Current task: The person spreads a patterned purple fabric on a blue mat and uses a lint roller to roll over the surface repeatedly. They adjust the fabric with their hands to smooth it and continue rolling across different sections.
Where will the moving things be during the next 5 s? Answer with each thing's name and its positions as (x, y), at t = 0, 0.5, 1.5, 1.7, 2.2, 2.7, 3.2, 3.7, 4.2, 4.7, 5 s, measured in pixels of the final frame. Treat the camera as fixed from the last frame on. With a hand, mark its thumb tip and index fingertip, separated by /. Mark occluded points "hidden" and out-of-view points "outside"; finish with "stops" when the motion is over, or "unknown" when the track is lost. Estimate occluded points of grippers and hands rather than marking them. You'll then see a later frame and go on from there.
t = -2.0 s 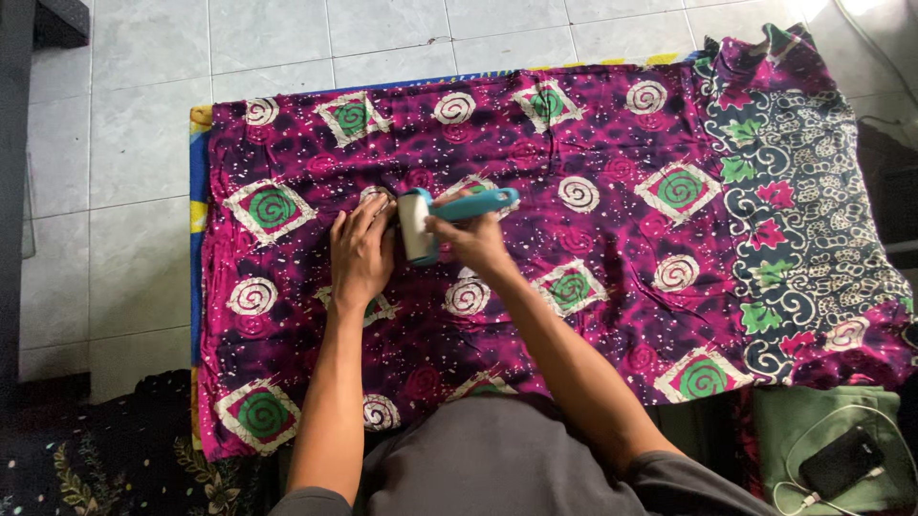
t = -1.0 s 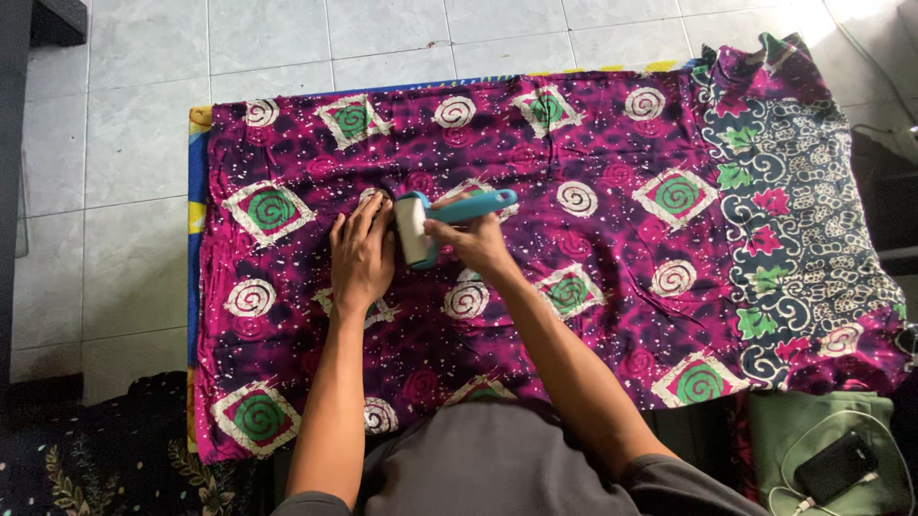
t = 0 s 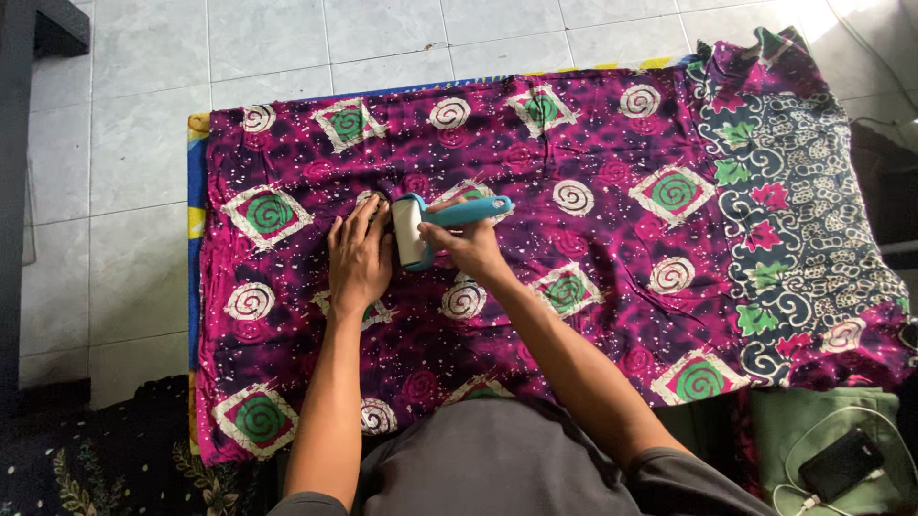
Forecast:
teal-handled lint roller: (436, 222) (639, 203) (627, 207) (614, 205) (438, 237) (659, 217) (433, 240) (645, 214) (457, 222) (615, 200) (598, 198)
right hand: (431, 227)/(437, 212) (625, 203)/(631, 191) (617, 208)/(623, 195) (605, 207)/(609, 197) (436, 243)/(440, 227) (647, 217)/(654, 203) (432, 245)/(437, 228) (633, 216)/(638, 204) (450, 228)/(455, 213) (602, 205)/(610, 190) (587, 200)/(595, 186)

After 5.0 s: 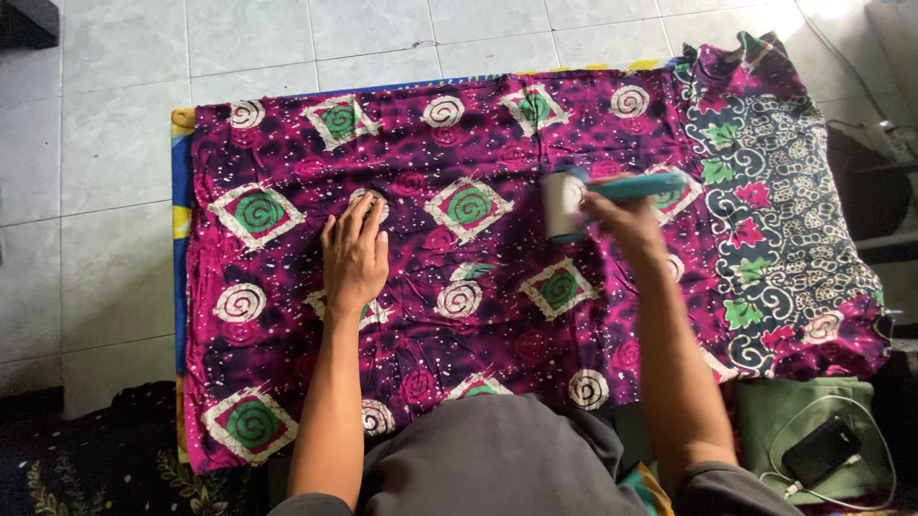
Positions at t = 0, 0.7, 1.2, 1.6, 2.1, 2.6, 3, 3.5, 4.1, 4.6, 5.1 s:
teal-handled lint roller: (597, 196) (556, 195) (516, 196) (458, 204) (591, 164) (272, 181) (440, 152) (274, 174) (441, 144) (255, 177) (453, 149)
left hand: (383, 232)/(379, 199) (383, 234)/(379, 201) (386, 236)/(381, 202) (385, 237)/(380, 204) (330, 228)/(302, 201) (278, 245)/(222, 224) (273, 243)/(219, 226) (282, 241)/(225, 221) (281, 237)/(224, 222) (283, 239)/(209, 230) (280, 241)/(205, 232)
right hand: (587, 198)/(594, 185) (550, 197)/(556, 185) (510, 201)/(517, 190) (453, 207)/(457, 194) (575, 164)/(581, 156) (266, 173)/(270, 164) (435, 152)/(436, 139) (271, 178)/(275, 164) (430, 146)/(433, 134) (250, 185)/(251, 170) (442, 154)/(447, 141)

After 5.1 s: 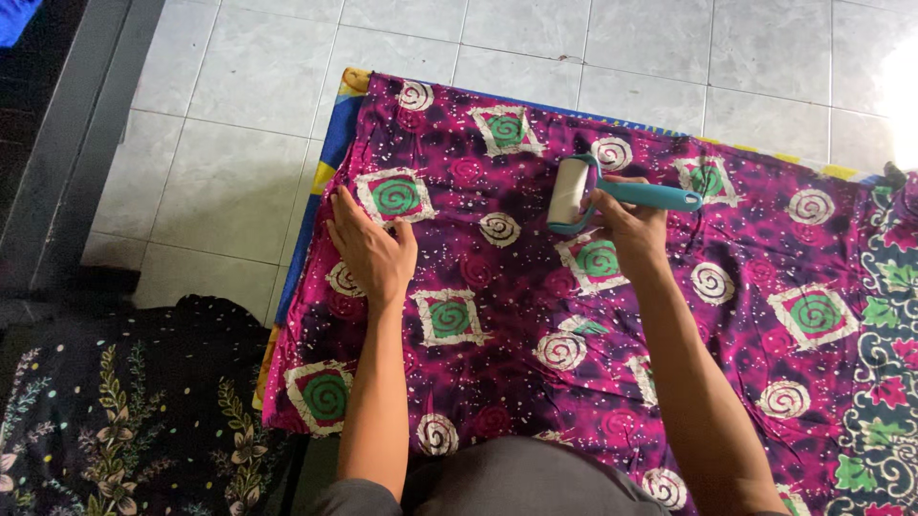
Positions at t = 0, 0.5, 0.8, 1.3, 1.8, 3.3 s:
teal-handled lint roller: (605, 192) (395, 146) (522, 173) (526, 175) (429, 163) (538, 195)
right hand: (592, 193)/(601, 181) (387, 153)/(394, 137) (513, 178)/(521, 167) (577, 165)/(561, 165) (476, 157)/(474, 157) (571, 188)/(579, 198)

